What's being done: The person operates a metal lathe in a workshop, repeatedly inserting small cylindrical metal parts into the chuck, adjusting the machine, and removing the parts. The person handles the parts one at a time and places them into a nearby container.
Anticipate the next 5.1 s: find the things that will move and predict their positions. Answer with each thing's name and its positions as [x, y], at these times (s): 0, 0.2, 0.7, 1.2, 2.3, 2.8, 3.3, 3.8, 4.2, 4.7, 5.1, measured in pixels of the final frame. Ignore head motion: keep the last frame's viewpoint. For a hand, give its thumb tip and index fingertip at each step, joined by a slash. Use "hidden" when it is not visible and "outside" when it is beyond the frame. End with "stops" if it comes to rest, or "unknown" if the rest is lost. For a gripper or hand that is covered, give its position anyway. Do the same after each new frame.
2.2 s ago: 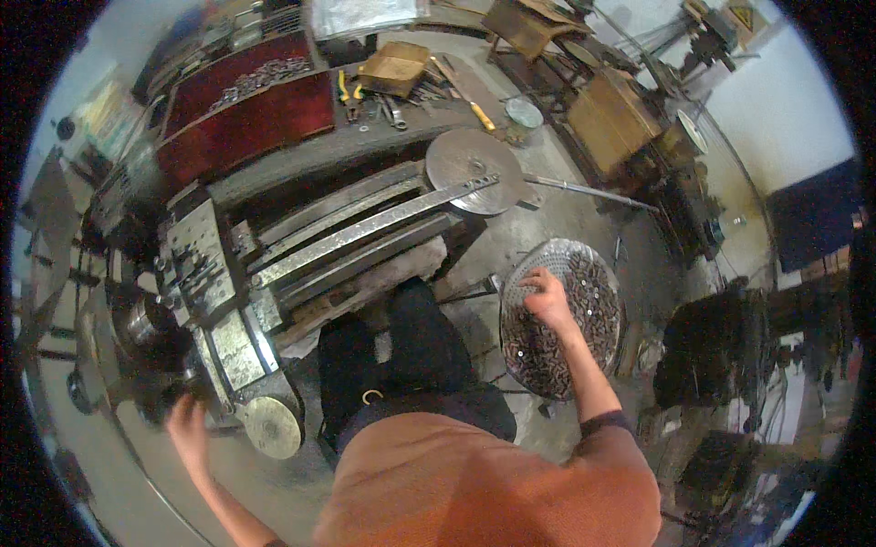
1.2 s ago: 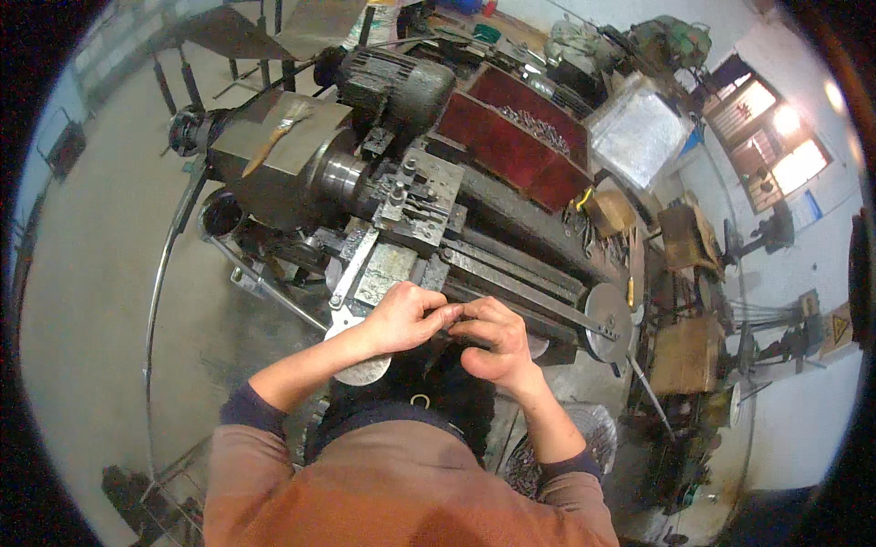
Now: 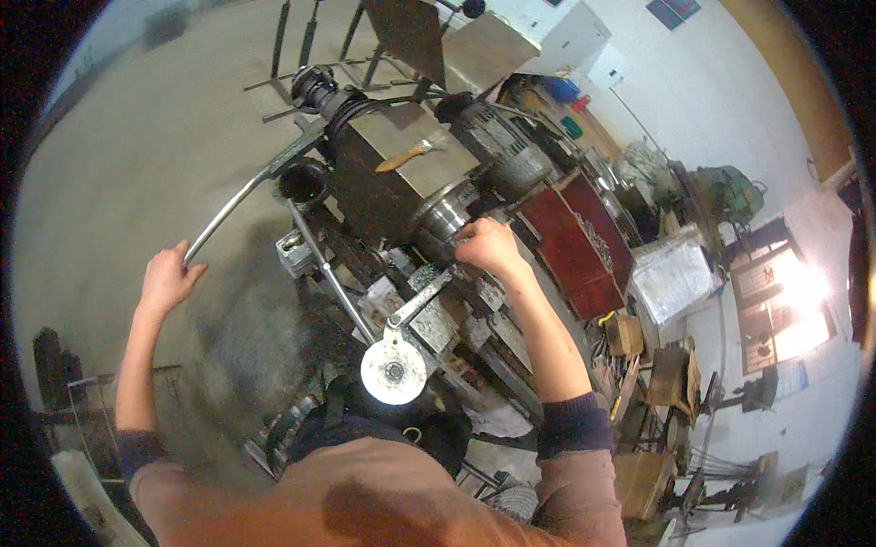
long curved chuck lever: [226, 212] [222, 206] [191, 172] [189, 160] [188, 171] stops
steel lever with pale disc: [333, 280] [333, 280] [333, 280] [333, 280] [333, 280] [336, 293] [338, 296] [326, 280] [283, 322] [283, 325] [286, 329]
steel lever with dark disc: hidden hidden hidden hidden [594, 483] [570, 497] [567, 501] [585, 493] [581, 498] [567, 503] [578, 495]
left hand: [195, 263]/[183, 261] [179, 257]/[175, 249] [150, 198]/[150, 194] [148, 172]/[149, 170] [278, 215]/[275, 213] [306, 214]/[300, 214] [307, 217]/[302, 215] [291, 206]/[289, 208] [211, 266]/[207, 260] [207, 274]/[202, 262] [205, 274]/[200, 270]
right hand: [463, 254]/[460, 237] [464, 256]/[463, 243] [469, 256]/[468, 242] [466, 257]/[463, 245] [593, 499]/[596, 500] [559, 521]/[562, 523] [553, 523]/[555, 526] [576, 508]/[580, 514] [571, 514]/[574, 520] [551, 523]/[552, 531] [561, 509]/[568, 517]

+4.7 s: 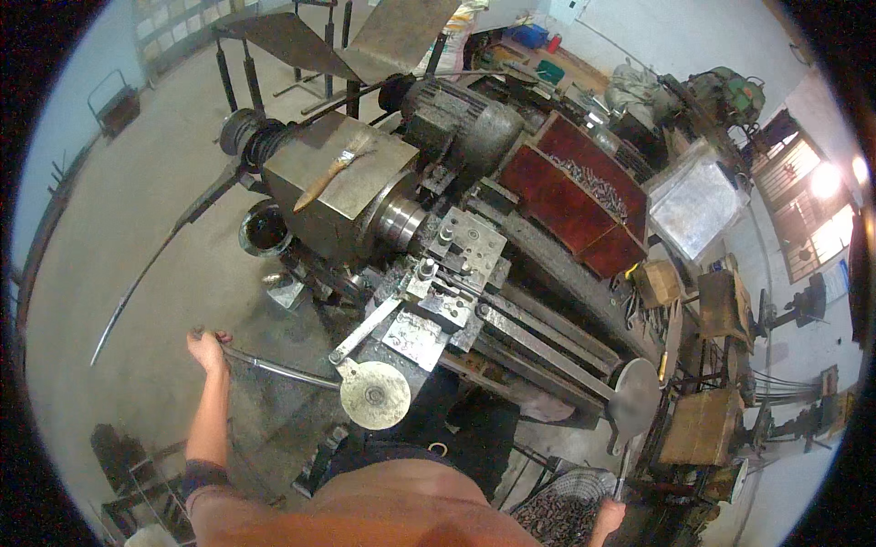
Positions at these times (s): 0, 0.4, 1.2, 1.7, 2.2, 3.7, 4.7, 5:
small cylindrical metal part: [420, 232] [420, 232] [420, 232] [420, 232] [410, 221] [399, 274] [419, 230] [429, 232]
long curved chuck lever: [155, 260] [155, 260] [155, 260] [155, 260] [159, 258] [170, 298] [194, 275] [161, 263]
steel lever with dark disc: [620, 481] [632, 470] [665, 463] stops
left hand: [207, 335]/[201, 326] [204, 337]/[199, 334] [279, 283]/[270, 275] [277, 289]/[273, 280] [145, 279]/[140, 285] [400, 282]/[403, 300] [187, 335]/[179, 329] [142, 297]/[142, 295]
right hand: [611, 500]/[613, 507] [622, 481]/[630, 489] [599, 474]/[614, 467] [633, 384]/[637, 367] [414, 231]/[419, 223] [425, 317]/[406, 299] [421, 235]/[421, 228] [432, 233]/[441, 231]

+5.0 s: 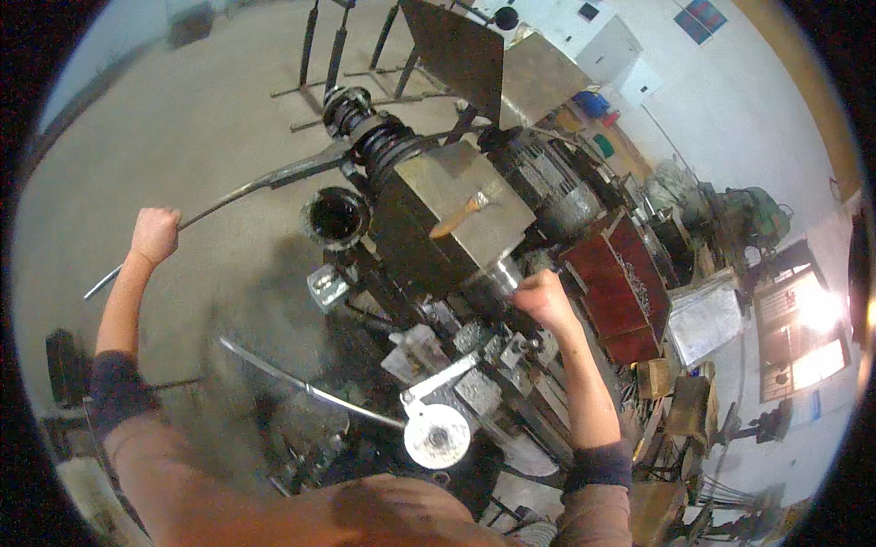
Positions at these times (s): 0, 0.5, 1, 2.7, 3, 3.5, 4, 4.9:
long curved chuck lever: [212, 209] [222, 201] [239, 174] [210, 203] stops
steel lever with pale disc: [311, 390] [311, 390] [311, 390] [325, 375] [318, 375] [376, 340] [375, 343] [371, 327]
steel lever with dark disc: [624, 532] [624, 532] [624, 532] [584, 525] [592, 520] [596, 527] [586, 530] [624, 533]
left hand: [174, 236]/[174, 234] [171, 225]/[171, 223] [236, 192]/[240, 182] [248, 280]/[247, 275] [235, 285]/[235, 279] [328, 244]/[332, 245] [331, 241]/[329, 241] [312, 278]/[307, 270]
right hand: [519, 297]/[523, 296] [513, 296]/[514, 293] [533, 310]/[533, 294] [568, 538]/[571, 541] [576, 534]/[583, 538] [586, 534]/[590, 540] [571, 541]/[573, 546] [555, 529]/[564, 527]

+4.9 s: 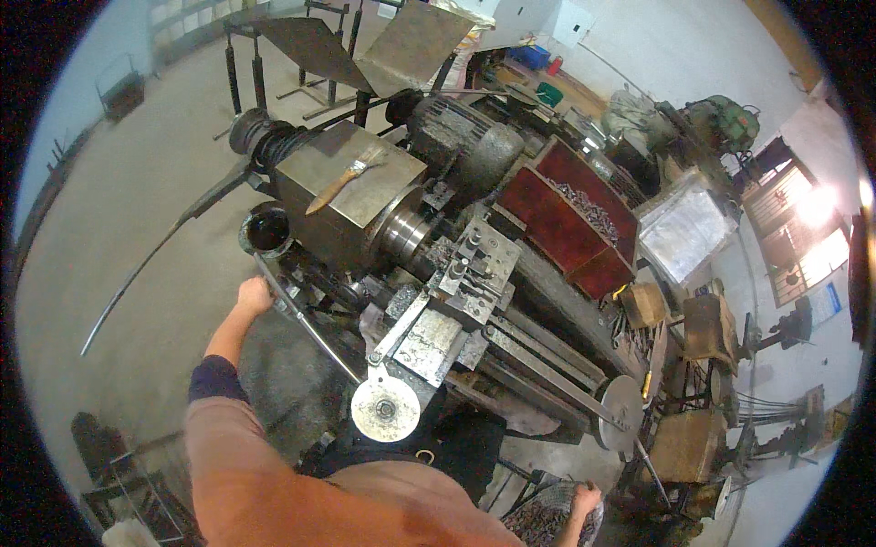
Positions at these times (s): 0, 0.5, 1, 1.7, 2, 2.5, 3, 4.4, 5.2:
small cylindrical metal part: hidden hidden hidden hidden hidden hidden hidden [551, 426] [446, 268]
long curved chuck lever: [155, 249] [155, 249] [164, 248] [193, 278] stops
left hand: [270, 294]/[264, 288] [273, 295]/[271, 287] [115, 294]/[116, 308] [185, 227]/[181, 235] [238, 129]/[232, 134] [245, 117]/[240, 111] [203, 119]/[203, 120] [536, 422]/[531, 410] [310, 287]/[315, 262]
right hand: [583, 486]/[593, 482] [627, 404]/[630, 390] [428, 256]/[433, 246] [607, 254]/[615, 228] [596, 377]/[601, 360] [581, 496]/[592, 489] [578, 529]/[581, 529] [558, 483]/[552, 437] [456, 292]/[448, 278]

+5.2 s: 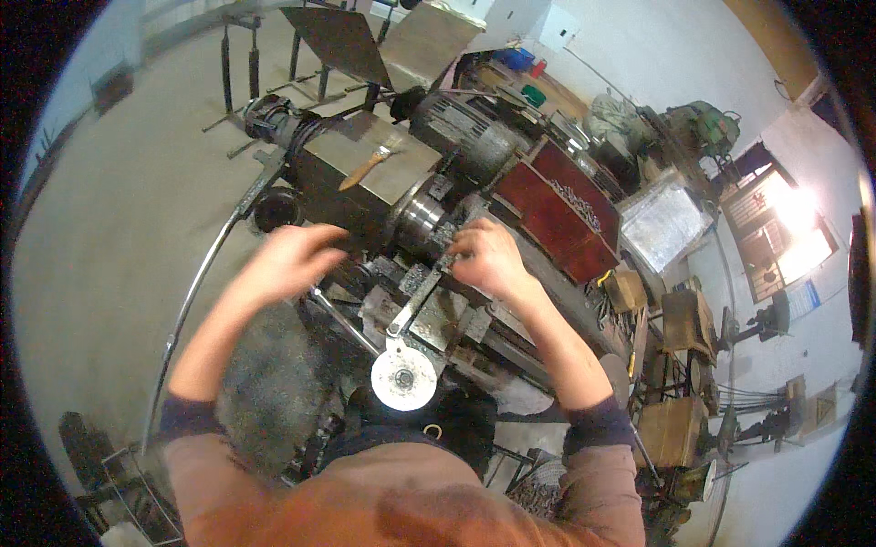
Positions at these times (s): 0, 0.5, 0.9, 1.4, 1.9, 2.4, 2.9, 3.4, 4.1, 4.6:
small cylindrical metal part: [452, 249] [437, 233] [442, 237] [452, 240] [437, 237] stops
long curved chuck lever: [205, 267] [206, 265] [196, 262] [167, 212] [175, 233] [184, 225] stops
steel lever with pale disc: [342, 321] [342, 321] [342, 321] [342, 321] [342, 321] [342, 321] [319, 299] [332, 318] [332, 313] [315, 311]
steel lever with dark disc: [646, 458] [646, 458] [646, 458] [646, 458] [646, 458] [646, 458] [632, 441] [608, 459] [604, 460] [616, 451]
left hand: [335, 261]/[337, 238] [182, 343]/[171, 341] [158, 329]/[156, 322] [115, 258]/[114, 254] [135, 284]/[133, 276] [267, 275]/[264, 272] [266, 247]/[266, 252] [286, 249]/[280, 249] [288, 248]/[281, 246] [267, 243]/[268, 248]
right hand: [464, 269]/[456, 257] [442, 249]/[439, 235] [451, 253]/[445, 237] [457, 255]/[450, 240] [448, 251]/[441, 233] [587, 397]/[590, 381] [631, 451]/[634, 448] [600, 481]/[603, 486] [592, 483]/[597, 486] [607, 468]/[613, 472]

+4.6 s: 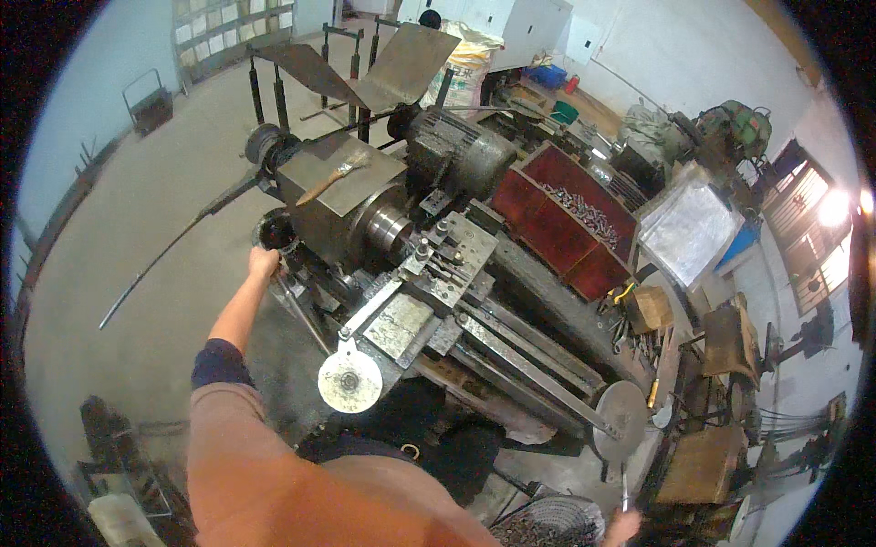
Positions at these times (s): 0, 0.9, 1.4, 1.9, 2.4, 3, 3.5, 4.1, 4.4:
small cylindrical metal part: [408, 242] [408, 242] [408, 242] [408, 242] [408, 242] [403, 234] [401, 231] [401, 268] [415, 248]
long curved chuck lever: [175, 242] [175, 242] [175, 242] [175, 242] [175, 242] [181, 232] [202, 257] [188, 266] [188, 266]
steel lever with pale disc: [301, 315] [265, 355] stops
steel lever with dark disc: [624, 492] [604, 500] [629, 489] [645, 495] stops
left hand: [274, 253]/[276, 258] [213, 323]/[208, 320] [207, 331]/[206, 332] [257, 291]/[250, 279] [290, 287]/[285, 283] [150, 249]/[149, 256] [193, 294]/[183, 305] [402, 272]/[400, 299] [325, 254]/[327, 248]
right hand: [618, 509]/[625, 515] [592, 525]/[589, 536] [629, 510]/[637, 515] [609, 499]/[630, 497] [593, 498]/[599, 493] [408, 244]/[410, 237] [407, 250]/[407, 233] [401, 318]/[394, 293] [420, 262]/[415, 249]

